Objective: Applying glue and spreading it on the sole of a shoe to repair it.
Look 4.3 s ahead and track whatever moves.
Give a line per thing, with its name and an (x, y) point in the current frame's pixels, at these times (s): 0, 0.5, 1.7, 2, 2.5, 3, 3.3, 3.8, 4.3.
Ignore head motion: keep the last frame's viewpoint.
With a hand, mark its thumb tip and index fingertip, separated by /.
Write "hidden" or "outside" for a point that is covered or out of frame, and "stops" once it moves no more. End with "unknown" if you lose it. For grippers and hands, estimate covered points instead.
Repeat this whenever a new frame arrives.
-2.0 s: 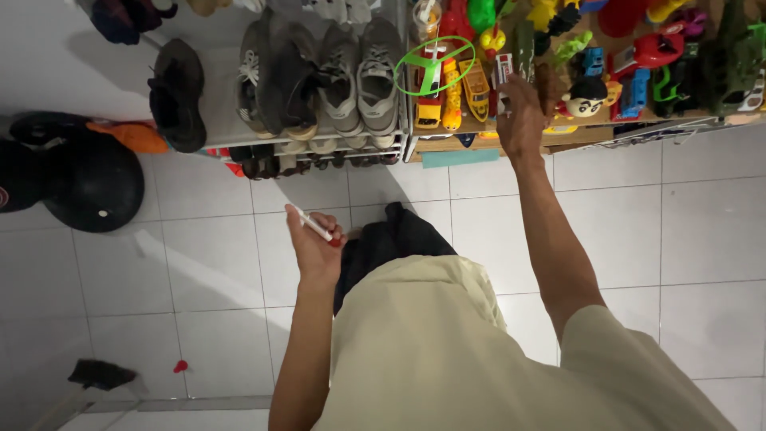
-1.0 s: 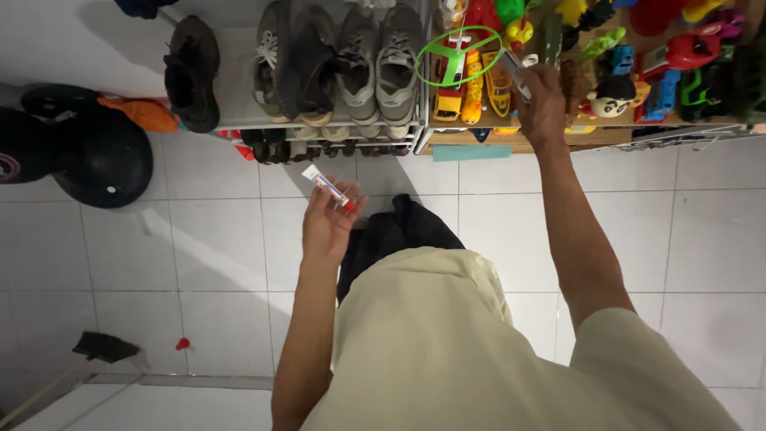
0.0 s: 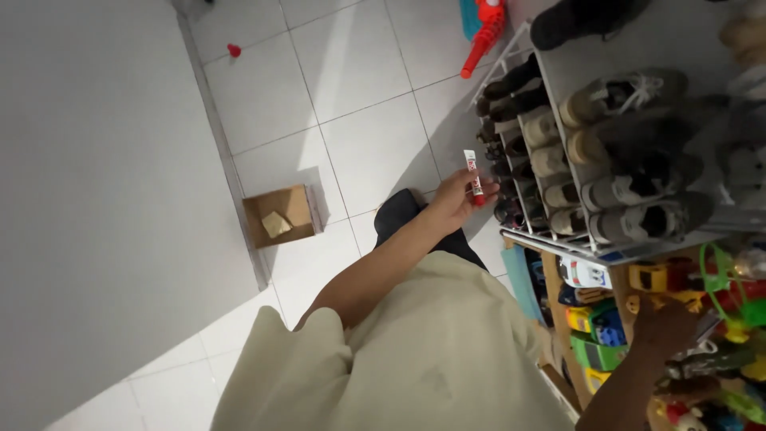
small white glue tube: (473, 174) (476, 172) (608, 400) (589, 415) outside outside outside (594, 427) (592, 408)
red glue cap: (479, 200) (478, 198) (582, 429) outside outside outside outside outside outside
yellow glue spatula: hidden hidden (506, 405) (533, 427) outside outside outside outside outside
small glue packaging box: (706, 327) hidden outside stops
left hand: (474, 170)/(479, 171) (479, 172)/(483, 176) (601, 403)/(605, 402) (583, 427)/(592, 424) outside outside outside outside (583, 416)/(588, 418)
right hand: (640, 293)/(664, 301) (685, 326)/(688, 331) (579, 426)/(572, 402) outside outside outside outside outside outside

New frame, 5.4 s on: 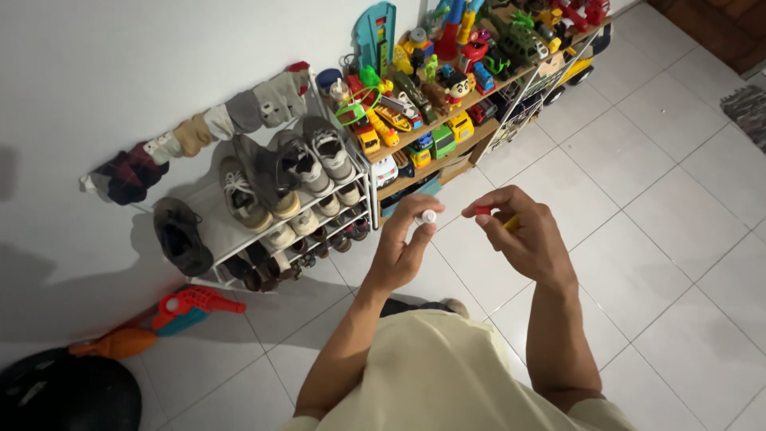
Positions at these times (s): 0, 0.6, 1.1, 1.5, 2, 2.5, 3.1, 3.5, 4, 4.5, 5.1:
small white glue tube: (427, 217) (441, 213) (451, 216) (456, 178) (453, 203) (444, 207) (448, 204) (457, 207) (454, 211) stops
red glue cap: (482, 211) (489, 224) (483, 228) (509, 162) (490, 187) (471, 182) (470, 180) (479, 181) (479, 186) stops
yellow glue spatula: (511, 223) (520, 237) (512, 243) (552, 186) (531, 197) (513, 193) (515, 193) (515, 191) (526, 199) stops
left hand: (432, 222)/(440, 212) (447, 218)/(455, 204) (455, 222)/(463, 208) (467, 178)/(473, 166) (472, 205)/(466, 176) (462, 208)/(453, 178) (462, 208)/(452, 180) (471, 210)/(460, 178) (473, 212)/(461, 180) (466, 208)/(453, 181) (469, 211)/(458, 186)
right hand: (480, 217)/(482, 208) (480, 231)/(495, 217) (479, 232)/(476, 214) (507, 170)/(514, 157) (501, 189)/(496, 177) (481, 183)/(479, 177) (482, 180)/(478, 175) (497, 176)/(491, 182) (499, 183)/(489, 184) (487, 181)/(481, 178) (485, 187)/(483, 183)

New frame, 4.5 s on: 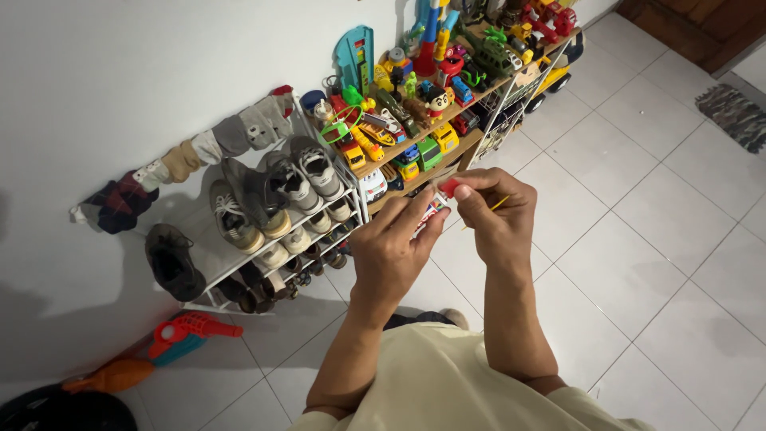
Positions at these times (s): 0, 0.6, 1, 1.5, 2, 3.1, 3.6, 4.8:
small white glue tube: (431, 212) (431, 215) (435, 224) (472, 228) (461, 222) (405, 250) (419, 249) (426, 247)
red glue cap: (450, 188) (453, 193) (464, 197) (523, 196) (499, 199) (436, 228) (438, 240) (463, 222)
yellow glue spatula: (499, 202) (503, 205) (515, 210) (566, 217) (539, 217) (477, 240) (481, 250) (496, 229)
left hand: (446, 213)/(431, 188) (449, 215)/(436, 192) (453, 219)/(442, 197) (486, 238)/(477, 214) (474, 241)/(464, 220) (426, 251)/(415, 227) (425, 258)/(433, 254) (432, 260)/(434, 236)
right hand: (464, 186)/(458, 183) (463, 192)/(461, 188) (472, 199)/(472, 197) (525, 196)/(520, 203) (509, 208)/(498, 205) (446, 228)/(447, 231) (445, 239)/(451, 241) (481, 216)/(467, 207)

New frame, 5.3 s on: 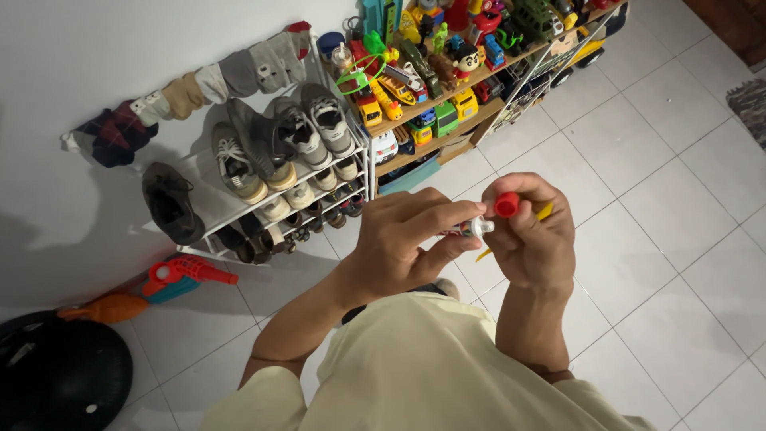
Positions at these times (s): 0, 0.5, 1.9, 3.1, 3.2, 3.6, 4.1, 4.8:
small white glue tube: (470, 227) (464, 225) (438, 240) (454, 226) (461, 208) (442, 204) (451, 216) (467, 222)
red glue cap: (506, 205) (492, 221) (446, 248) (464, 234) (479, 218) (527, 222) (510, 227) (514, 233)
yellow glue spatula: (542, 213) (539, 232) (482, 243) (509, 240) (534, 240) (575, 242) (555, 243) (554, 242)
left hand: (482, 246)/(482, 206) (472, 237)/(466, 207) (449, 206)/(411, 217) (460, 190)/(421, 203) (469, 183)/(438, 191) (489, 180)/(437, 202) (500, 194)/(447, 213) (474, 235)/(464, 216)
right hand: (530, 202)/(506, 189) (507, 228)/(496, 203) (446, 257)/(454, 249) (464, 245)/(476, 236) (476, 236)/(492, 227) (531, 227)/(543, 221) (513, 237)/(516, 220) (511, 242)/(521, 223)

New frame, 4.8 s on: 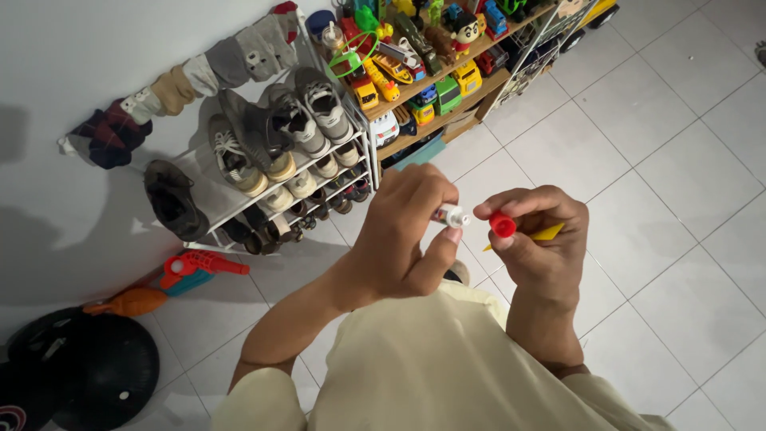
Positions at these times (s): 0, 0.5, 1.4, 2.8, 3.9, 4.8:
small white glue tube: (450, 217) (459, 249) (456, 235) (461, 202) (498, 207) (498, 199)
red glue cap: (503, 225) (496, 228) (481, 219) (477, 197) (519, 202) (515, 194)
yellow glue spatula: (545, 233) (552, 241) (540, 242) (493, 230) hidden hidden
left hand: (458, 230)/(446, 211) (465, 256)/(454, 236) (473, 241)/(458, 226) (463, 206)/(457, 191) (488, 213)/(480, 205) (490, 197)/(478, 196)
right hand: (500, 234)/(509, 213) (503, 233)/(506, 213) (494, 219)/(485, 204) (449, 204)/(487, 196) (531, 213)/(538, 214) (528, 204)/(529, 211)

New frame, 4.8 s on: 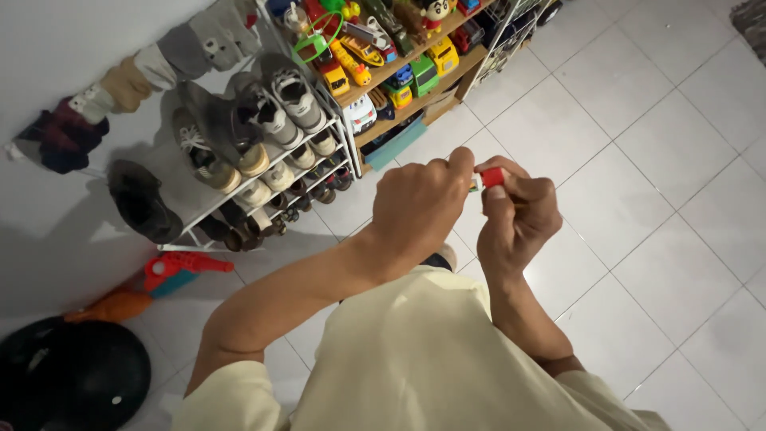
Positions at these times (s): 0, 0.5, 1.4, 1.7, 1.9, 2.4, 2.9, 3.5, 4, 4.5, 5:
small white glue tube: (475, 183) (468, 202) (454, 221) (461, 226) (456, 233) (454, 236) (452, 242) (451, 237) (387, 217) (364, 225) (337, 189)
red glue cap: (492, 177) (490, 197) (536, 220) (536, 217) (536, 216) (531, 210) (526, 212) (523, 212) (475, 203) (437, 219) (403, 158)
yellow glue spatula: hidden hidden (528, 241) (526, 238) (525, 237) (520, 234) (517, 235) (515, 236) (512, 217) (465, 221) (425, 157)
left hand: (467, 182)/(455, 181) (464, 204)/(462, 196) (505, 206)/(455, 213) (490, 209)/(453, 216) (484, 205)/(457, 222) (492, 205)/(446, 220) (496, 218)/(453, 230) (487, 213)/(447, 225) (436, 211)/(411, 222) (379, 225)/(383, 233) (352, 185)/(358, 190)
right hand: (506, 187)/(507, 193) (501, 197)/(508, 202) (552, 228)/(546, 209) (547, 221)/(534, 205) (547, 222)/(532, 200) (549, 217)/(521, 197) (546, 218)/(516, 200) (544, 218)/(514, 200) (497, 214)/(489, 192) (441, 219)/(438, 215) (404, 159)/(400, 157)

